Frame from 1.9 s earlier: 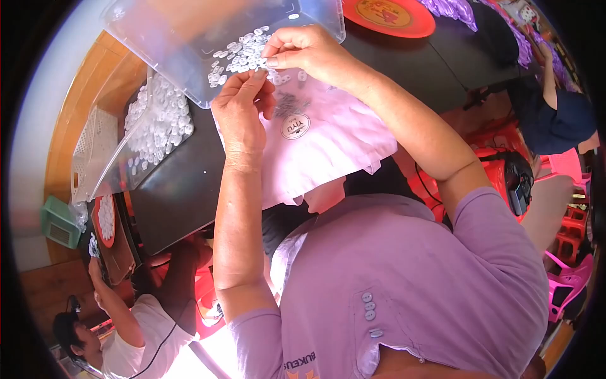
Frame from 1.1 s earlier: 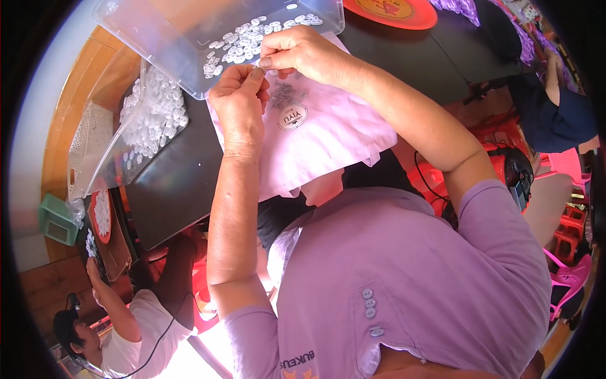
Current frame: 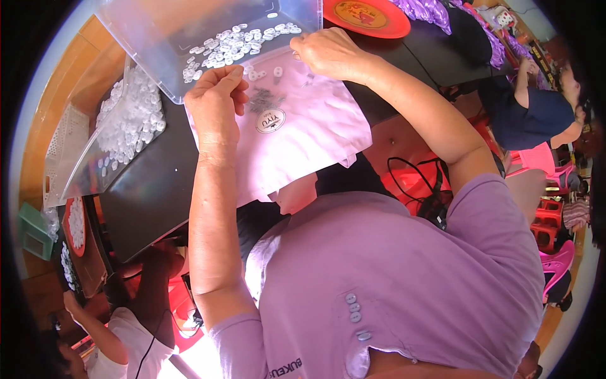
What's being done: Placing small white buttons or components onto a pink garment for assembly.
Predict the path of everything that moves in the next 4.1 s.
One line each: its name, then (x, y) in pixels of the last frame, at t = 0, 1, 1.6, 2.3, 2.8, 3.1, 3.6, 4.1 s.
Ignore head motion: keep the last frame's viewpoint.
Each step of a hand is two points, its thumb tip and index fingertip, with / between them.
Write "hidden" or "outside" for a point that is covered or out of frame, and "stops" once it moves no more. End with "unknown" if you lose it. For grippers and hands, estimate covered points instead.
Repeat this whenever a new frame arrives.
small white button: hidden hidden (262, 64) (254, 72) (105, 76) hidden hidden hidden
left hand: (238, 69)/(240, 71) (250, 72)/(251, 74) (270, 74)/(257, 65) (265, 77)/(250, 70) (96, 68)/(86, 67) (257, 88)/(253, 83) (260, 81)/(259, 80) (266, 84)/(270, 79)
right hand: (300, 55)/(310, 52) (301, 57)/(304, 55) (258, 61)/(269, 69) (252, 66)/(257, 77) (268, 25)/(275, 41) (268, 28)/(275, 38) (259, 34)/(268, 43) (257, 35)/(273, 44)

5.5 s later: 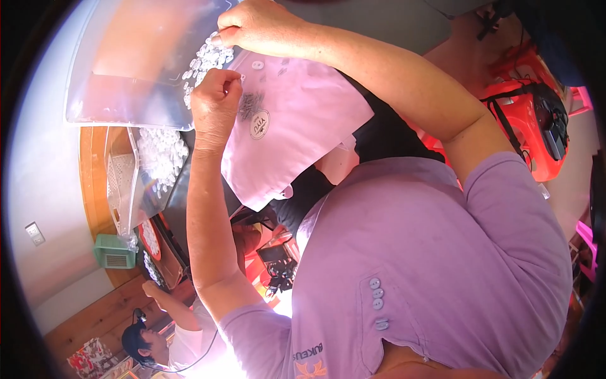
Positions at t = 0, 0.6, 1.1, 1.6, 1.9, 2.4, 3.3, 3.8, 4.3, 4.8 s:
small white button: (216, 39) hidden hidden hidden hidden (221, 55) (223, 50) (221, 54) (225, 53) (231, 72)
left hand: (236, 82)/(237, 78) (261, 50)/(261, 49) (268, 49)/(267, 49) (268, 49)/(270, 40) (258, 45)/(259, 44) (212, 59)/(218, 61) (241, 79)/(235, 77) (247, 87)/(241, 82) (221, 74)/(220, 71) (221, 75)/(222, 70)
right hand: (217, 44)/(238, 41) outside outside outside outside (224, 55)/(217, 54) (221, 40)/(225, 40) (223, 44)/(229, 39) (230, 51)/(231, 49) (218, 66)/(220, 63)

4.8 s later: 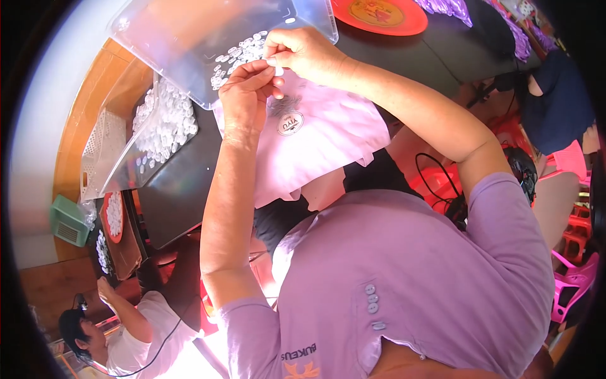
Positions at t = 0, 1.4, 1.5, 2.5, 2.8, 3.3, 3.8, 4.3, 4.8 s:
small white button: (277, 69) (267, 59) (268, 58) (266, 62) (266, 62) (266, 62) (266, 66) (264, 60) (263, 61)

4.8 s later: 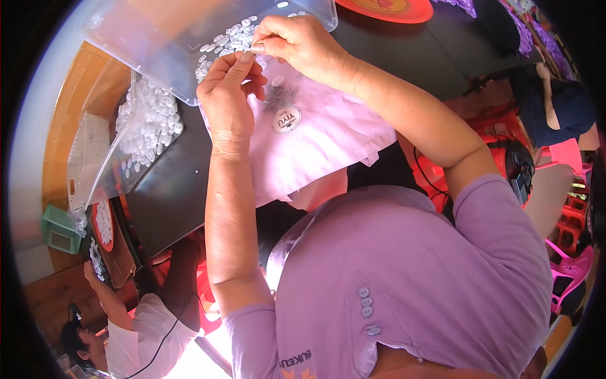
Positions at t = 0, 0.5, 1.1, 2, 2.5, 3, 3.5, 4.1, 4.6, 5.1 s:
right hand: (257, 44)/(261, 42) (255, 47)/(260, 50) (257, 44)/(260, 47) (256, 46)/(254, 50) (258, 47)/(262, 48) (251, 47)/(263, 54) (254, 46)/(255, 43) (255, 53)/(261, 56) (258, 47)/(259, 49) (262, 49)/(265, 47)

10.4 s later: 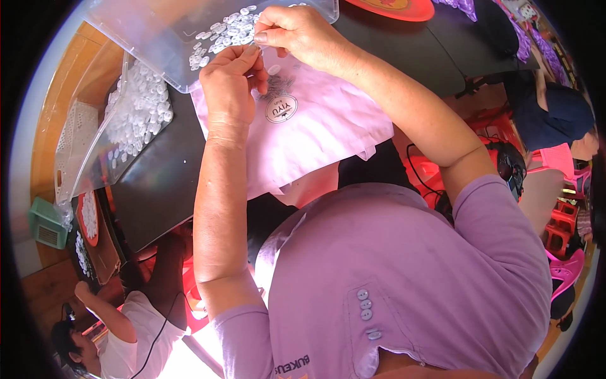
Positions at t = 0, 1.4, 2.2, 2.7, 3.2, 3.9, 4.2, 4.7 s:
left hand: (251, 46)/(259, 51) (249, 45)/(254, 50) (249, 46)/(256, 52) (254, 45)/(259, 52) (256, 49)/(259, 56) (228, 49)/(234, 51) (224, 49)/(231, 52) (238, 46)/(244, 51)
right hand: (256, 38)/(261, 39) (260, 36)/(255, 34) (255, 40)/(257, 37) (255, 41)/(259, 42) (258, 40)/(260, 49) (269, 36)/(273, 33) (276, 61)/(273, 57) (264, 41)/(268, 38)

